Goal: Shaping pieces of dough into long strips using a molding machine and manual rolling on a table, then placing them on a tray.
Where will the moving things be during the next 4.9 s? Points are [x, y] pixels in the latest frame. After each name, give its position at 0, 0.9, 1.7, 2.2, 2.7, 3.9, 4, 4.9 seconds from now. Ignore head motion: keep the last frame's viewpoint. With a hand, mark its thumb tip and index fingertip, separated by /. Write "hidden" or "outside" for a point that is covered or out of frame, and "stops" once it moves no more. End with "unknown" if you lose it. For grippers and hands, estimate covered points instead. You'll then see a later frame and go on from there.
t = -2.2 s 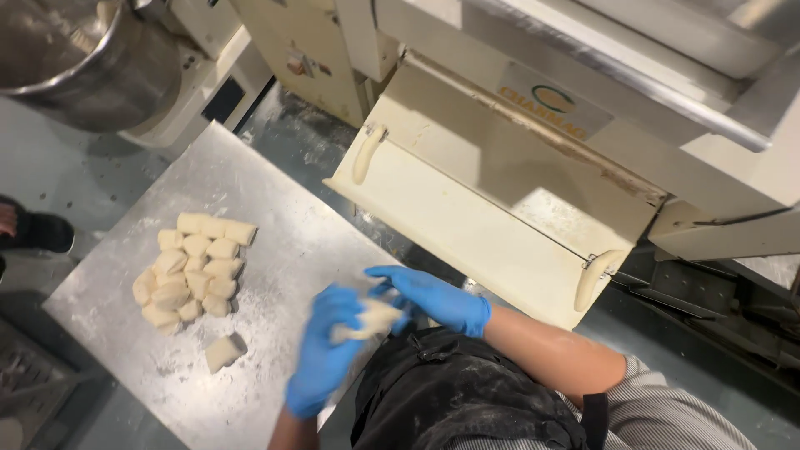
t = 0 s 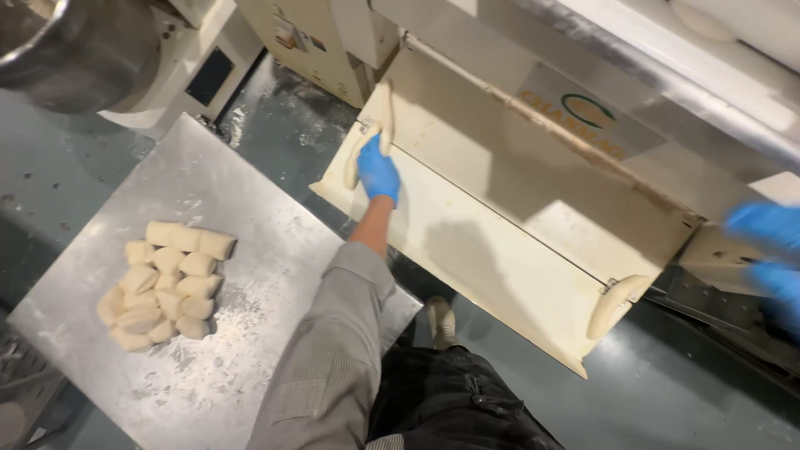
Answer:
dough strip: [386, 120] [346, 313] [337, 380] [320, 363] [303, 345] [267, 366] [277, 349] [655, 370]
left hand: [385, 156]/[377, 136] [464, 372]/[455, 356] [370, 425]/[347, 390] [321, 394]/[308, 353] [321, 364]/[287, 329] [279, 400]/[242, 384] [274, 386]/[244, 372] [628, 383]/[635, 365]

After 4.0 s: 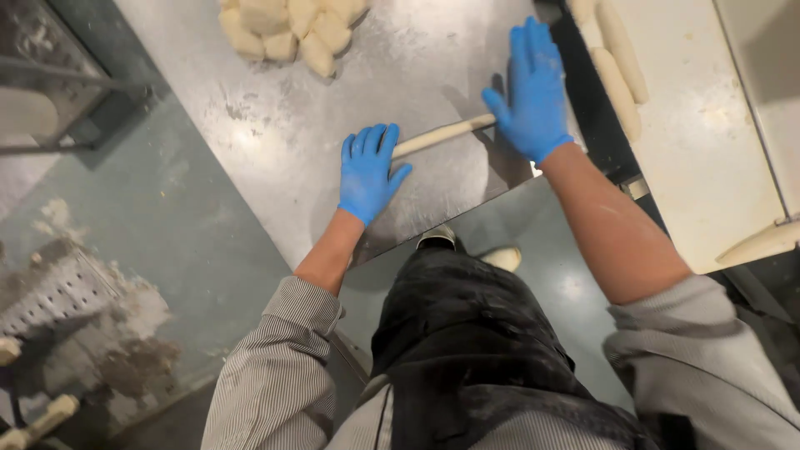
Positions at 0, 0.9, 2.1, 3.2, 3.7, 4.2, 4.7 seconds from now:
dough strip: [438, 135] outside outside hidden hidden hidden hidden
dough strip: hidden hidden hidden outside [728, 150] [650, 281] [329, 219]
left hand: [407, 166]/[393, 127] outside outside outside/[536, 444] [420, 447]/[411, 406] [416, 413]/[415, 379] [344, 195]/[336, 169]
right hand: [487, 96]/[520, 32] outside outside [772, 358]/[753, 349] [689, 162]/[702, 172] [634, 281]/[659, 281] [316, 162]/[330, 145]

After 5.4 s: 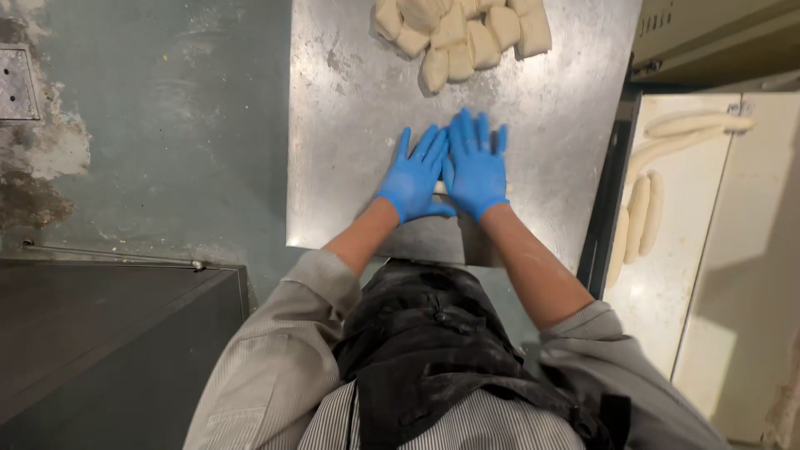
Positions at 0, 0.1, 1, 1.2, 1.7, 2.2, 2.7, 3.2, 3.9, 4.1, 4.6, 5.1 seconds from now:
dough strip: [444, 188] [443, 225] [434, 210] [426, 194] [417, 177] outside outside outside outside stops
dough strip: [654, 212] [654, 212] [654, 212] [654, 212] [654, 212] [654, 212] [654, 212] [654, 212] [654, 212] [654, 212] [654, 212] [521, 338]
left hand: [449, 222]/[445, 155] [438, 252]/[443, 195] [399, 266]/[392, 220] [393, 220]/[383, 173] [387, 201]/[386, 192] [619, 435]/[595, 420] outside outside outside outside outside outside/[358, 445]
right hand: [446, 169]/[468, 134] [449, 214]/[452, 179] [459, 228]/[464, 184] [453, 165]/[470, 123] [586, 292]/[610, 272] outside/[670, 445] outside outside outside outside [559, 311]/[551, 305] [513, 285]/[523, 286]

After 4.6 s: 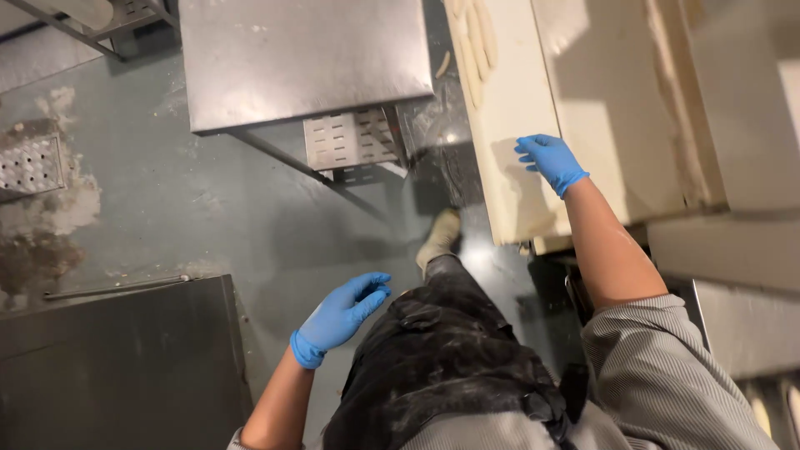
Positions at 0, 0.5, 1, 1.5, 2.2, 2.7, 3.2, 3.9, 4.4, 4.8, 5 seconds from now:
dough strip: [488, 31] [484, 132] [265, 32] [246, 88] [262, 71] [224, 89] [219, 17] [465, 175] outside outside outside
left hand: [384, 294]/[387, 276] [305, 267]/[313, 253] [297, 131]/[300, 127] [295, 190]/[307, 160] [290, 163]/[283, 119] [235, 189]/[222, 146] [220, 82]/[214, 55] [403, 167]/[411, 163] [677, 431]/[780, 442] [741, 343]/outside [692, 329]/outside
right hand: [522, 140]/[516, 144] [482, 145]/[495, 149] [317, 55]/[336, 55] [272, 156]/[280, 126] [302, 139]/[317, 107] [293, 153]/[300, 115] [274, 4]/outside [449, 221]/[493, 183] outside outside outside

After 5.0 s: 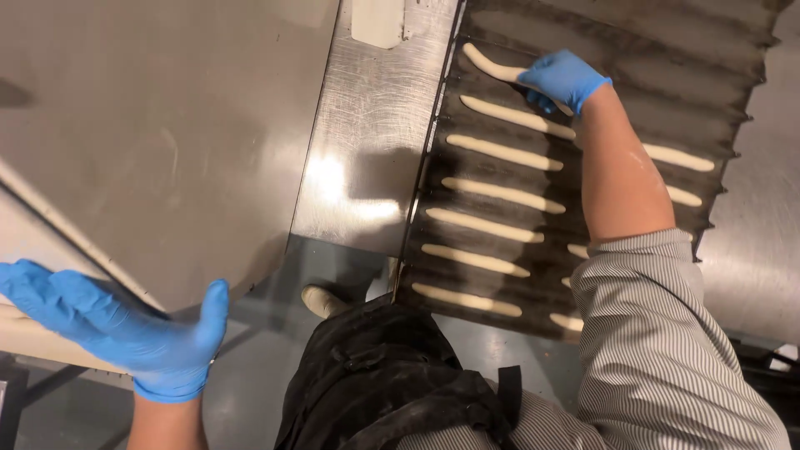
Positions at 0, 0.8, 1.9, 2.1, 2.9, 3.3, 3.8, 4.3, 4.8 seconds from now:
dough strip: [515, 74] [434, 121] stops
dough strip: hidden hidden [178, 311] [43, 412] outside outside outside outside outside
dough strip: hidden hidden [187, 342] [34, 445] outside outside stops
left hand: [218, 290]/[64, 275] [225, 404]/[167, 384] outside outside outside outside outside outside outside
right hand: [516, 74]/[523, 88] [344, 296]/[338, 296] [212, 274]/[223, 270] [119, 351]/[127, 344] outside outside outside outside outside

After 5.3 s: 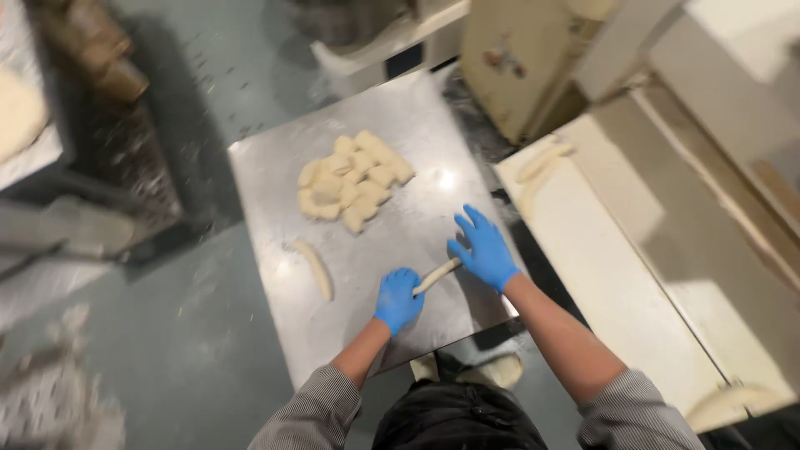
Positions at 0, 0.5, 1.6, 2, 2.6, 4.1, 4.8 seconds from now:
dough strip: [436, 275] [466, 369] outside outside outside hidden hidden
dough strip: [535, 185] hidden hidden hidden hidden [498, 268] [312, 336]
left hand: [420, 293]/[414, 285] [446, 372]/[454, 363] outside outside outside/[772, 449] [295, 413]/[326, 405] [342, 375]/[338, 367]
right hand: [452, 249]/[459, 222] [481, 393]/[506, 362] outside outside outside [484, 275]/[488, 280] [346, 321]/[356, 317]

